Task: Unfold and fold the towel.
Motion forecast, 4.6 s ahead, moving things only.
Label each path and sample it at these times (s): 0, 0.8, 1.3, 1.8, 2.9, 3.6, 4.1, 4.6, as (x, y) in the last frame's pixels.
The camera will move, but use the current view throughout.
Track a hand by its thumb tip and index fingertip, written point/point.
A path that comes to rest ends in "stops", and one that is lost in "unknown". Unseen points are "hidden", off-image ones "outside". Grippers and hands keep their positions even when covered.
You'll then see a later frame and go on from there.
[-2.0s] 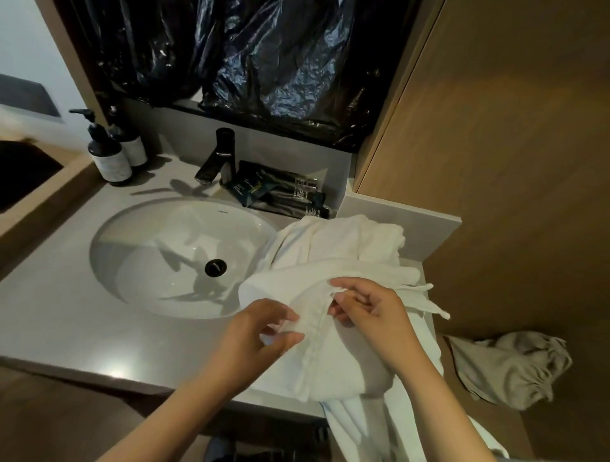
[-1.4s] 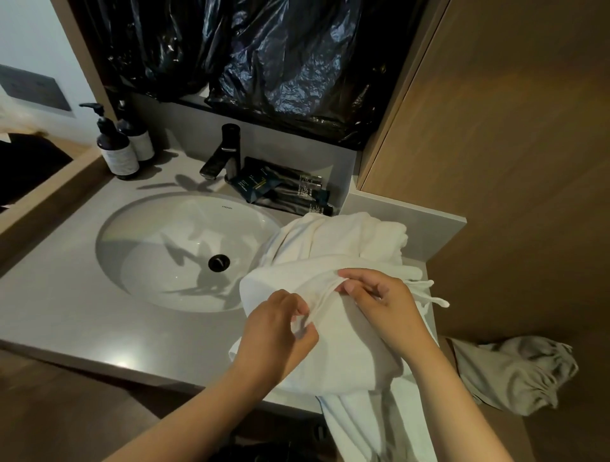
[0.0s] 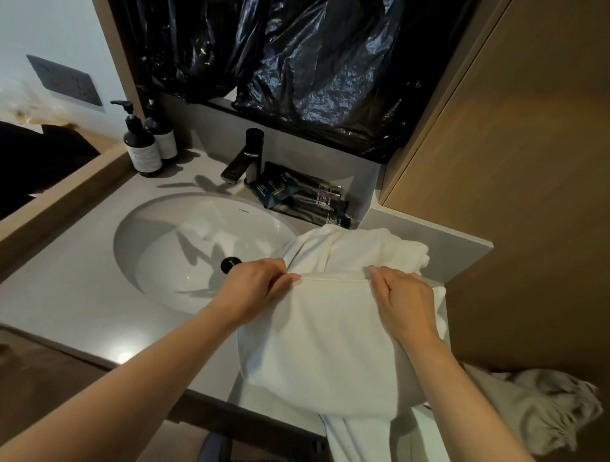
white hand towel: (329, 343) (311, 342) (298, 344) (299, 330) (296, 339) (298, 351) (320, 345) (333, 344)
left hand: (294, 273)/(274, 287) (254, 299)/(245, 299) (246, 367)/(242, 365) (224, 341)/(227, 348) (250, 306)/(242, 326) (248, 347)/(239, 357) (260, 335)/(247, 327) (330, 283)/(322, 270)
right hand: (376, 266)/(374, 291) (339, 269)/(344, 260) (280, 275)/(293, 271) (297, 254)/(305, 268) (308, 262)/(312, 266) (288, 271)/(301, 284) (358, 282)/(362, 271) (378, 290)/(382, 280)

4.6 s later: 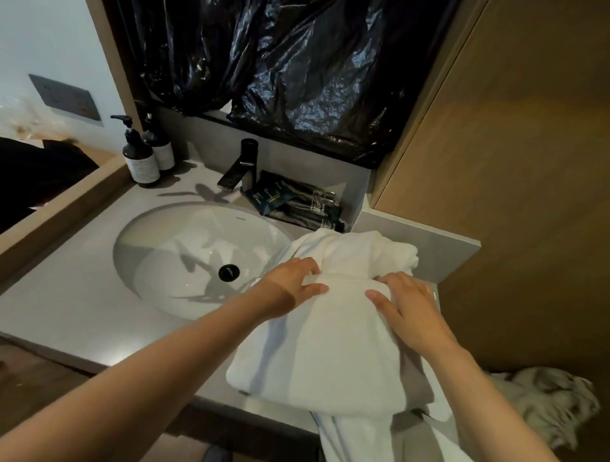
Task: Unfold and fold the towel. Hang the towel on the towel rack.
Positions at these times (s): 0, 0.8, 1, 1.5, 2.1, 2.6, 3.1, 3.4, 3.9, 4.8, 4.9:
white hand towel: (329, 343) (371, 249) (380, 273) (350, 310) (344, 322) (376, 333) outside hidden hidden hidden hidden
left hand: (325, 283)/(317, 272) (340, 237)/(318, 226) (331, 315)/(312, 304) (344, 384)/(321, 362) (391, 276)/(385, 253) (450, 279)/(436, 271) unknown
right hand: (370, 289)/(375, 279) (438, 244)/(438, 242) (422, 315)/(423, 305) (409, 384)/(408, 385) (407, 350)/(395, 358) (472, 383)/(460, 366) unknown

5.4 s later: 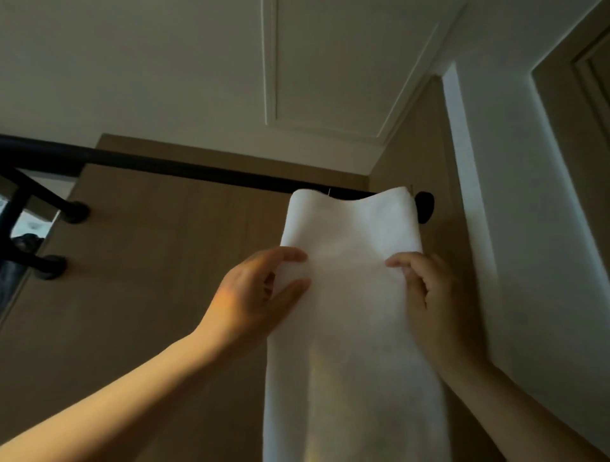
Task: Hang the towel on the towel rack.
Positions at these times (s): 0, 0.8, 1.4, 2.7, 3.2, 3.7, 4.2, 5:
white hand towel: (353, 333) (361, 260) (367, 274) (367, 273) (361, 245) (366, 253) stops
left hand: (308, 283)/(307, 259) (339, 181)/(330, 158) (345, 187)/(323, 164) (362, 208)/(322, 197) (352, 174)/(323, 159) (365, 196)/(324, 179) (367, 209)/(323, 180) (355, 226)/(331, 222)
right hand: (405, 270)/(383, 264) (395, 177)/(392, 165) (385, 172)/(386, 184) (402, 229)/(412, 231) (399, 189)/(401, 182) (400, 210)/(422, 200) (440, 211)/(427, 201) (402, 210)/(411, 190)

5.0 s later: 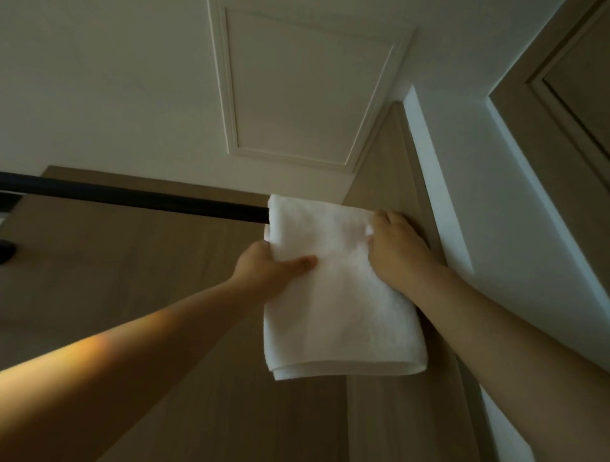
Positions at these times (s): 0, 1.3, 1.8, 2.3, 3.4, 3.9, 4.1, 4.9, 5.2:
white hand towel: (335, 286) (317, 275) (314, 268) (310, 267) (299, 265) (324, 271) (330, 269) (337, 269) (339, 269)
left hand: (316, 255)/(291, 253) (293, 266)/(282, 279) (286, 303)/(280, 310) (277, 308)/(277, 313) (265, 248)/(259, 260) (293, 254)/(286, 265) (297, 254)/(287, 263) (294, 231)/(282, 237) (291, 237)/(288, 250)
right hand: (370, 236)/(379, 214) (355, 288)/(365, 291) (367, 277)/(365, 292) (361, 287)/(351, 293) (325, 225)/(337, 187) (311, 215)/(325, 214) (333, 220)/(355, 222) (398, 206)/(392, 205) (395, 204)/(389, 205)

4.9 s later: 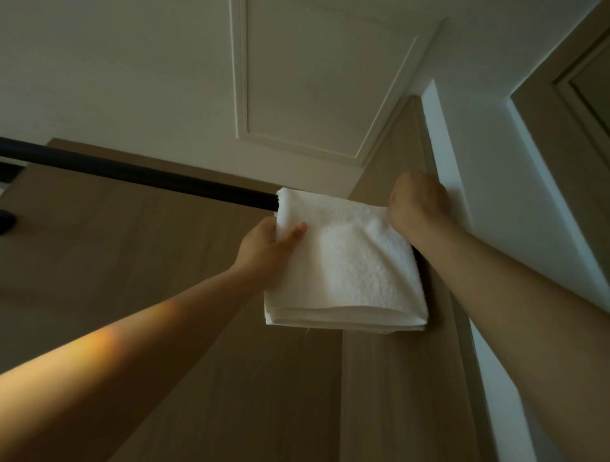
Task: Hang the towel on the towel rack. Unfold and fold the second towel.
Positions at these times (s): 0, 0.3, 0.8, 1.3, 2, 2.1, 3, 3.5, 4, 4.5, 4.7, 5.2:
white hand towel: (343, 262) (345, 262) (341, 260) (332, 257) (377, 266) (377, 266) hidden hidden hidden hidden hidden hidden
left hand: (303, 220)/(289, 226) (299, 227)/(295, 240) (301, 264)/(280, 252) (282, 314)/(262, 302) unknown
right hand: (410, 203)/(403, 202) (407, 200)/(400, 201) (374, 251)/(376, 235) (383, 375)/(387, 387) outside unknown

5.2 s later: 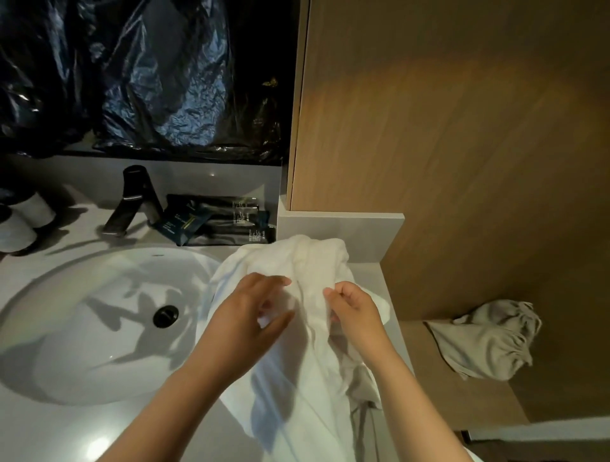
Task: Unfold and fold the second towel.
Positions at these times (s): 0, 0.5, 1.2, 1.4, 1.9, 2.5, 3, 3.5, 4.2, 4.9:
white towel: (310, 319) (326, 325) (343, 300) (349, 298) (370, 242) (329, 325) (324, 295) (345, 224) (343, 319) (338, 328)
left hand: (292, 308)/(292, 287) (294, 302)/(283, 296) (312, 270)/(300, 233) (303, 248)/(294, 257) (326, 47)/(336, 50) (299, 301)/(279, 286) (276, 205)/(273, 214) (322, 39)/(318, 40) (320, 336)/(320, 321) (309, 295)/(306, 309)
right hand: (325, 289)/(339, 310) (383, 251)/(375, 268) (388, 163)/(371, 177) (409, 155)/(391, 169) outside (390, 274)/(421, 234) (380, 218)/(391, 265) (484, 70)/(461, 136) (365, 329)/(362, 305) (352, 292)/(350, 277)

